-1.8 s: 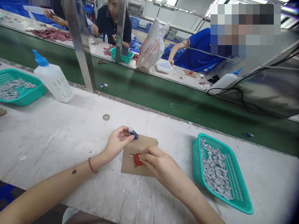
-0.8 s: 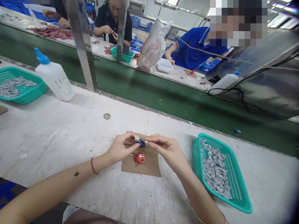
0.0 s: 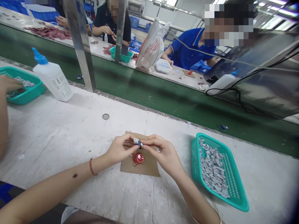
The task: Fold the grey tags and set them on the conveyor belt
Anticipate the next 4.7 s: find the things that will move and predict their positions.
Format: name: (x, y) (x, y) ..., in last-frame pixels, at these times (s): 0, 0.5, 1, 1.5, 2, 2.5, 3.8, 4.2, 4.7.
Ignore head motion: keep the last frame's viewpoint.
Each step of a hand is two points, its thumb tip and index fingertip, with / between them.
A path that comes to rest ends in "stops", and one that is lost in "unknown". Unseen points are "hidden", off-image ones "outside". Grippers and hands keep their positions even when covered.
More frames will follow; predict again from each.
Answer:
blue and grey plastic part: (138, 143) (142, 150) (145, 151) (132, 130) (125, 95) (104, 85) stops
blue and grey plastic part: (224, 127) (224, 127) (224, 127) (224, 127) (224, 127) (224, 127) (166, 129) (141, 138) (134, 138)
small grey tag: hidden hidden hidden hidden hidden hidden (207, 146) (204, 148) (152, 146)
left hand: (140, 146)/(138, 144) (145, 152)/(143, 151) (149, 154)/(147, 152) (141, 132)/(138, 130) (133, 95)/(132, 94) (152, 97)/(152, 96) (159, 127)/(162, 124) (140, 142)/(139, 138) (136, 142)/(136, 137)
right hand: (142, 145)/(140, 142) (146, 145)/(138, 141) (152, 143)/(140, 143) (191, 136)/(181, 135) (208, 151)/(201, 148) (207, 153)/(202, 147) (211, 148)/(206, 145) (205, 148)/(201, 147) (158, 147)/(152, 142)

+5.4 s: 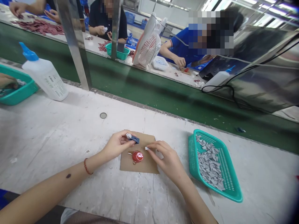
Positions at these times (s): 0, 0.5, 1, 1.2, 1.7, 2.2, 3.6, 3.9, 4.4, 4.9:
blue and grey plastic part: (133, 138) (134, 138) (134, 138) (134, 138) (136, 139) (136, 139) (134, 142) (135, 141) (126, 102) (119, 96)
small grey tag: (147, 148) (139, 155) (139, 156) (138, 156) (142, 140) (137, 140) hidden hidden hidden hidden
left hand: (136, 141)/(137, 138) (135, 141)/(137, 138) (135, 141)/(137, 139) (135, 141)/(137, 139) (135, 142)/(137, 139) (136, 142)/(136, 140) (140, 147)/(139, 144) (151, 147)/(150, 144) (143, 103)/(142, 100) (141, 96)/(137, 94)
right hand: (151, 150)/(146, 149) (144, 155)/(139, 158) (144, 156)/(139, 157) (143, 156)/(138, 157) (143, 141)/(141, 140) (138, 142)/(137, 140) (139, 134)/(139, 139) (151, 136)/(145, 138) (204, 146)/(199, 146) (205, 152)/(199, 149)

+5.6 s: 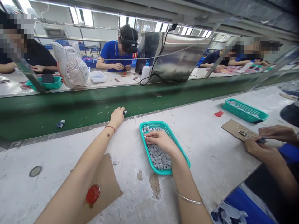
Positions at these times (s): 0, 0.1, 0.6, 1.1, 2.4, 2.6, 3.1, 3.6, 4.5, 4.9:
blue and grey plastic part: (124, 113) (119, 111) (54, 165) (7, 207) (6, 217) (4, 220) outside outside (49, 139) (81, 119)
small grey tag: (145, 137) (145, 136) (110, 155) (82, 196) (73, 181) (75, 176) (70, 183) (72, 189) hidden hidden
left hand: (124, 114)/(127, 111) (120, 112)/(122, 109) (79, 151)/(81, 149) (67, 179)/(67, 176) (74, 182)/(77, 176) (74, 183)/(77, 177) (73, 183)/(77, 177) (70, 189)/(73, 182) outside outside
right hand: (145, 138)/(143, 137) (145, 137)/(143, 136) (112, 155)/(110, 156) (83, 193)/(84, 203) (72, 181)/(73, 180) (73, 177)/(75, 176) (68, 184)/(70, 181) (65, 184)/(71, 181) (82, 124)/(85, 125) (91, 115)/(94, 111)

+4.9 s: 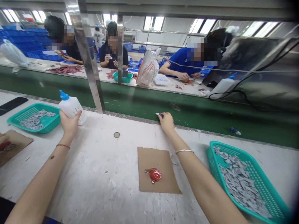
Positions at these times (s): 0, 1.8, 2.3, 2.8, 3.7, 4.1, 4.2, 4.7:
blue and grey plastic part: (235, 131) (235, 131) (235, 131) (235, 131) (198, 125) (195, 119) (193, 116) (161, 148)
small grey tag: hidden hidden hidden (224, 169) (227, 162) (227, 162) (225, 162) (184, 159)
white glue bottle with blue cap: (72, 110) (127, 198) (100, 142) (85, 111) (82, 110) stops
left hand: (83, 111)/(65, 105) (128, 195)/(131, 173) unknown
right hand: (159, 114)/(161, 111) (233, 155)/(223, 153) (228, 175)/(221, 172) (224, 168)/(223, 171) (227, 162)/(222, 162) (228, 164)/(222, 163) (227, 164)/(222, 163) (190, 161)/(185, 160)

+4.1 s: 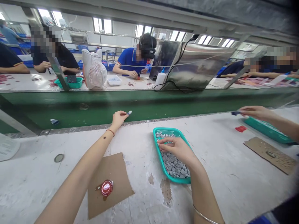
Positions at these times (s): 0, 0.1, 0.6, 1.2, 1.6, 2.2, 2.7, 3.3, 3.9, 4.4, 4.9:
blue and grey plastic part: (128, 113) (122, 112) (52, 171) (57, 175) (62, 178) (64, 180) (54, 179) (55, 181) (62, 192) (62, 195) (62, 202)
small grey tag: (158, 142) (158, 143) (121, 158) (97, 188) (96, 173) (97, 167) (99, 181) (100, 181) (84, 181) (86, 185) (87, 189)
left hand: (129, 115)/(129, 115) (123, 114)/(125, 115) (85, 157)/(85, 154) (85, 166)/(86, 161) (87, 170)/(88, 165) (88, 171)/(89, 165) (84, 167)/(85, 160) (83, 168)/(87, 160) (88, 171)/(88, 176) (89, 173)/(91, 176) (84, 182)/(89, 181)
right hand: (158, 145)/(157, 145) (158, 145)/(157, 144) (124, 158)/(123, 158) (100, 186)/(96, 196) (94, 176)/(97, 174) (95, 169)/(98, 165) (96, 182)/(99, 181) (99, 181)/(100, 183) (90, 181)/(82, 184) (89, 182)/(81, 186) (81, 193)/(78, 180)

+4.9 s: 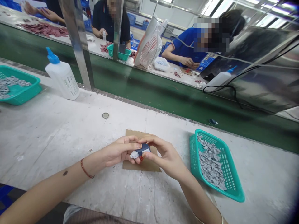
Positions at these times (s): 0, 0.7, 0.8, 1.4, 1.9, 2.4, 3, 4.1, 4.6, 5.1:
blue and grey plastic part: (141, 151) (138, 145) (133, 144) (110, 108) (113, 87) (102, 82) (102, 82) (102, 82) (102, 82) hidden
blue and grey plastic part: (214, 122) (214, 122) (214, 122) (214, 122) (214, 122) (214, 122) (195, 109) (135, 132) (137, 134) (136, 135)
small grey tag: hidden hidden hidden hidden hidden hidden hidden (144, 156) (146, 154) (151, 144)
left hand: (143, 144)/(144, 146) (147, 148)/(145, 140) (148, 150)/(149, 141) (133, 112)/(130, 112) (132, 90)/(128, 90) (156, 95)/(153, 90) (184, 110)/(187, 109) (139, 136)/(138, 133) (140, 137)/(140, 135) (139, 139)/(140, 135)
right hand: (143, 152)/(139, 141) (146, 150)/(140, 139) (146, 149)/(141, 138) (209, 147)/(203, 146) (209, 152)/(204, 151) (212, 145)/(208, 144) (206, 148)/(200, 144) (142, 155)/(142, 158) (145, 154)/(144, 157) (150, 145)/(150, 145)

